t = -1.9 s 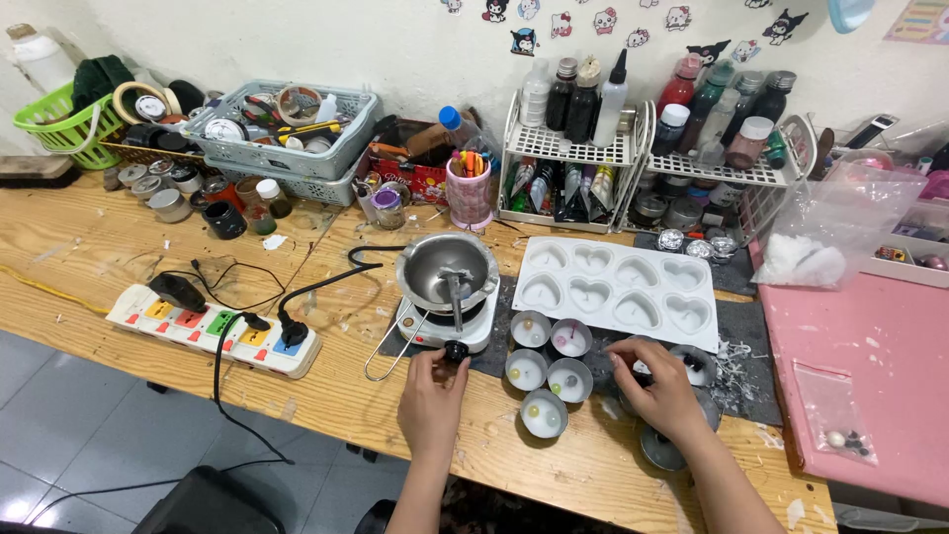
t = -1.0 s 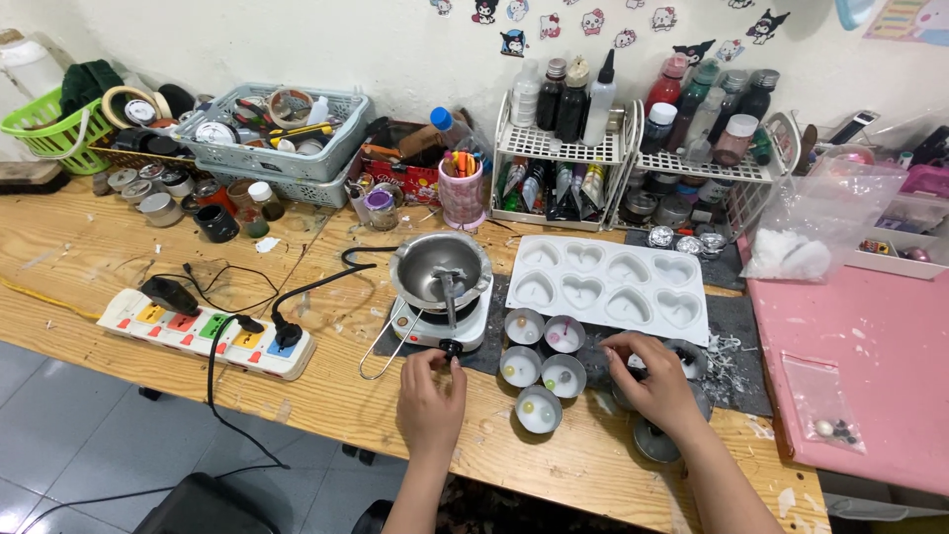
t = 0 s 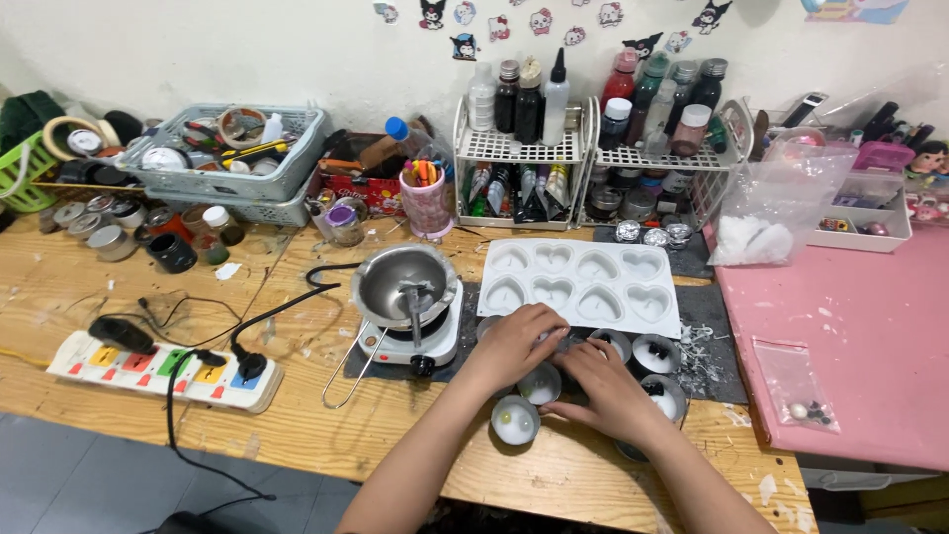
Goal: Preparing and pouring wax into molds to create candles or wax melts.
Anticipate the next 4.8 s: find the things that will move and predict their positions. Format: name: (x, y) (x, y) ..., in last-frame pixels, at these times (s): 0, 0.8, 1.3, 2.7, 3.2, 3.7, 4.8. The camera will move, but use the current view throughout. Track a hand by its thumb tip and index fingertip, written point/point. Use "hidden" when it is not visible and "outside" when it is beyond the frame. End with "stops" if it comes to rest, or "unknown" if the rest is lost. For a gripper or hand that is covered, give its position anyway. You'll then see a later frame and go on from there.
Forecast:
left hand: (562, 337)/(563, 328) (552, 344)/(556, 322) (534, 319)/(502, 288) (535, 323)/(505, 291) (536, 321)/(507, 291) (557, 320)/(536, 287) (634, 238)/(624, 231)
right hand: (547, 412)/(556, 356) (555, 389)/(563, 349) (666, 315)/(678, 313) (666, 291)/(664, 285) (666, 291)/(662, 273) (666, 294)/(669, 258) (659, 262)/(670, 239)

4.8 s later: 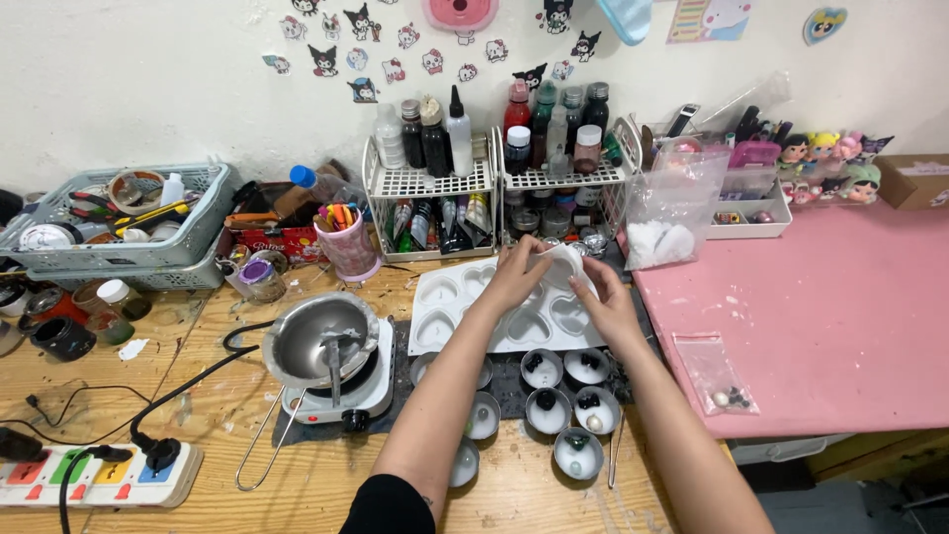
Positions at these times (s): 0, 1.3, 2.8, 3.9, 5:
left hand: (550, 258)/(541, 252) (565, 258)/(554, 247) (323, 309)/(315, 298) (555, 327)/(558, 299) (564, 331)/(568, 298)
right hand: (574, 279)/(582, 255) (582, 269)/(582, 265) (574, 287)/(585, 262) (576, 302)/(586, 287) (581, 292)/(587, 280)

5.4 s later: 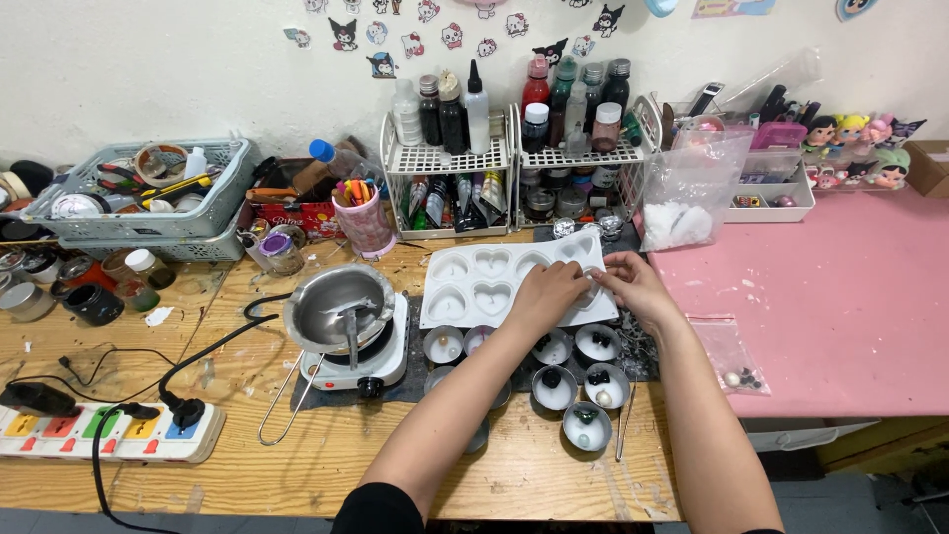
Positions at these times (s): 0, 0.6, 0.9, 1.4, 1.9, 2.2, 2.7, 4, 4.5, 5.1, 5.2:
translucent white wax heart: (587, 285) (565, 279) (564, 262) (542, 262) (337, 273) (316, 302) (323, 304) hidden (308, 317) stops
left hand: (579, 295)/(582, 289) (563, 271)/(561, 266) (548, 255)/(550, 256) (528, 252)/(525, 252) (316, 255)/(313, 251) (301, 284)/(300, 284) (309, 291)/(304, 292) (383, 290)/(378, 276) (503, 337)/(499, 324) (492, 339)/(486, 321) (492, 340)/(484, 325)
right hand: (594, 273)/(602, 262) (595, 278)/(604, 269) (594, 283)/(604, 270) (594, 284)/(610, 269) (567, 307)/(571, 302) (563, 301)/(563, 295) (563, 304)/(563, 297) (570, 309)/(573, 310) (582, 287)/(583, 284) (350, 270)/(350, 253) (334, 276)/(333, 266)

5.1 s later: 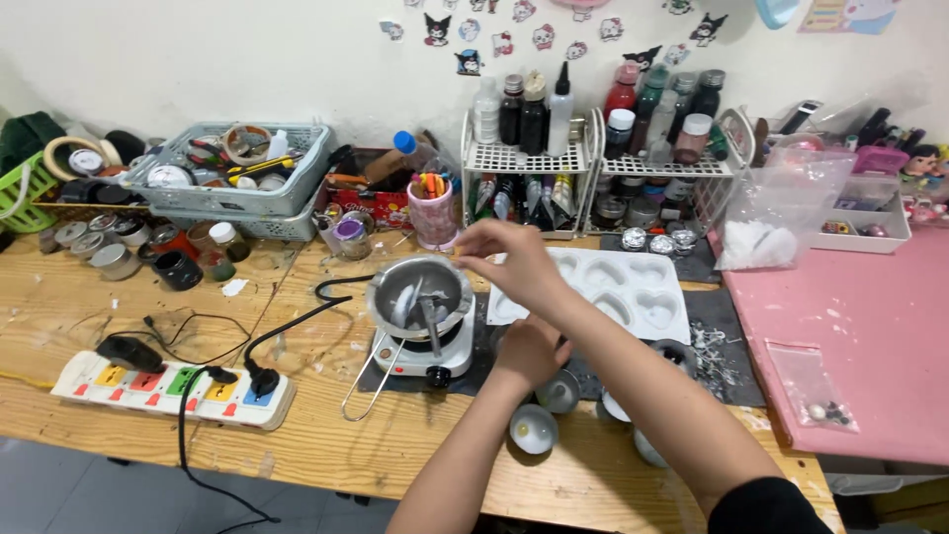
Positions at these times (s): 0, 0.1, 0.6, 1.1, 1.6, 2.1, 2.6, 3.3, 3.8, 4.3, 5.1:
white silicone heart mold: (593, 292) (593, 292) (593, 292) (593, 292) (577, 289) (581, 283) (576, 282) (577, 281) (572, 282) (580, 287) (579, 288)
left hand: (572, 344)/(566, 325) (568, 344)/(559, 329) (567, 346)/(559, 325) (567, 342)/(567, 330) (575, 336)/(574, 311) (571, 335)/(574, 312) (576, 327)/(575, 300) (575, 329)/(577, 294) (572, 330)/(577, 306) (565, 327)/(574, 309) (568, 331)/(571, 322)
right hand: (459, 261)/(460, 246) (441, 266)/(440, 256) (435, 279)/(424, 265) (632, 268)/(630, 278) (659, 295)/(669, 294) (637, 290)/(659, 271) (615, 304)/(637, 280) (620, 305)/(636, 284) (627, 299)/(648, 269) (664, 301)/(681, 278) (591, 368)/(625, 338)

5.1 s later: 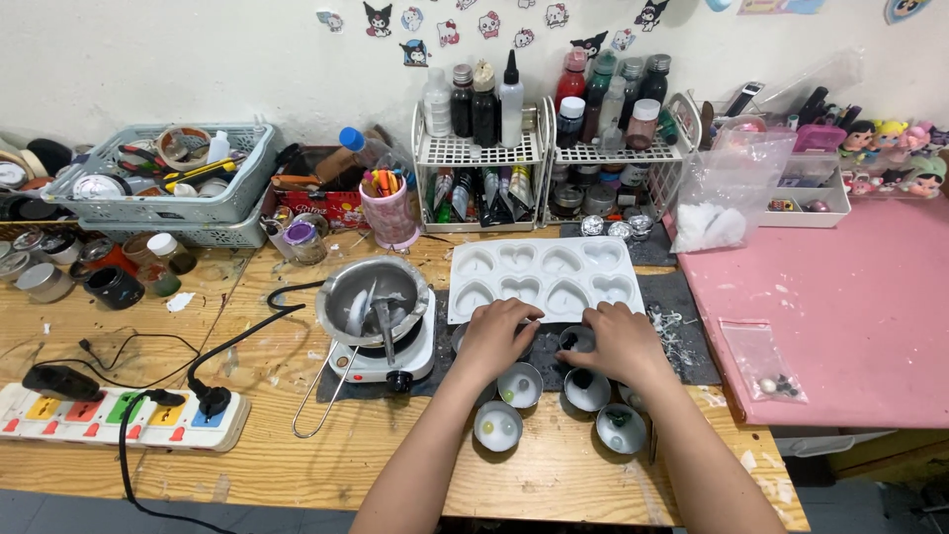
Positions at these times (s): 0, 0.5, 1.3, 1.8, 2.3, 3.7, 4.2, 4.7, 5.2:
metal spoon: (385, 326) (385, 326) (385, 326) (385, 326) (381, 316) (383, 308) (389, 308) (399, 265) (404, 260)
small round candle tin with black beads: (577, 341) (555, 312) (529, 316) (525, 307) (534, 308) hidden (543, 358) stops
left hand: (536, 327)/(538, 317) (530, 298)/(549, 300) (511, 291)/(540, 298) (512, 313)/(537, 311) (517, 313)/(521, 289) (536, 329)/(536, 318) (436, 388)/(413, 364) (365, 365)/(333, 357) (367, 368)/(327, 354)
right hand: (561, 362)/(593, 329) (549, 343)/(555, 281) (532, 356)/(543, 287) (439, 382)/(413, 335) (383, 304)/(377, 293) (377, 295)/(373, 288) (389, 298)/(385, 289) (405, 246)/(410, 245) (447, 244)/(438, 240)

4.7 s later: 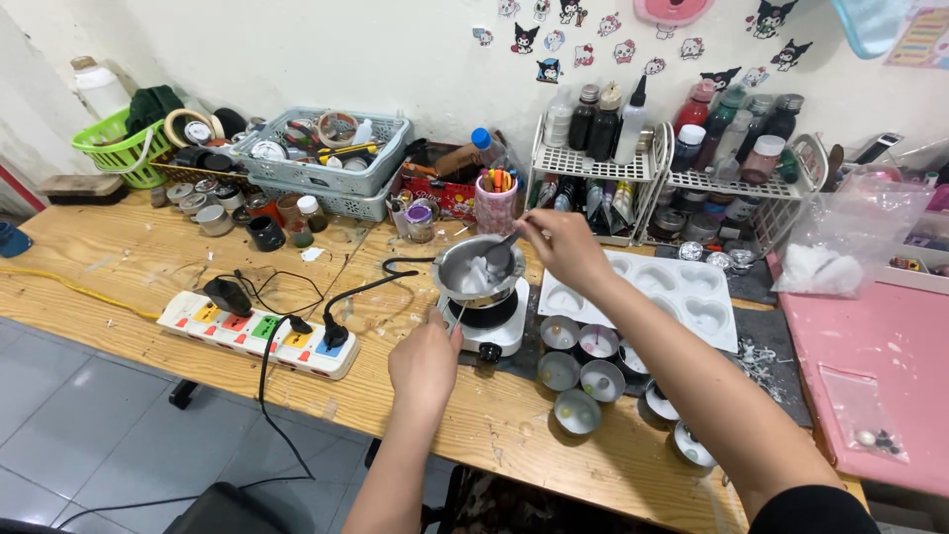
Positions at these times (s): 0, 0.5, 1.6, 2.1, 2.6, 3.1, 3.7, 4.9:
metal spoon: (503, 249) (513, 243) (522, 242) (519, 247) (524, 250) (535, 252) (542, 255) (536, 260)
left hand: (460, 331)/(433, 318) (465, 331)/(431, 313) (496, 271)/(481, 255) (488, 268)/(474, 268) (489, 268)/(481, 270) (498, 263)/(481, 266) (503, 268)/(491, 266) (501, 271)/(487, 270)
right hand: (518, 230)/(521, 231) (561, 232)/(552, 228) (586, 229)/(573, 230) (575, 242)/(566, 240) (594, 249)/(582, 248) (616, 239)/(600, 243) (603, 260)/(595, 258) (596, 272)/(587, 267)

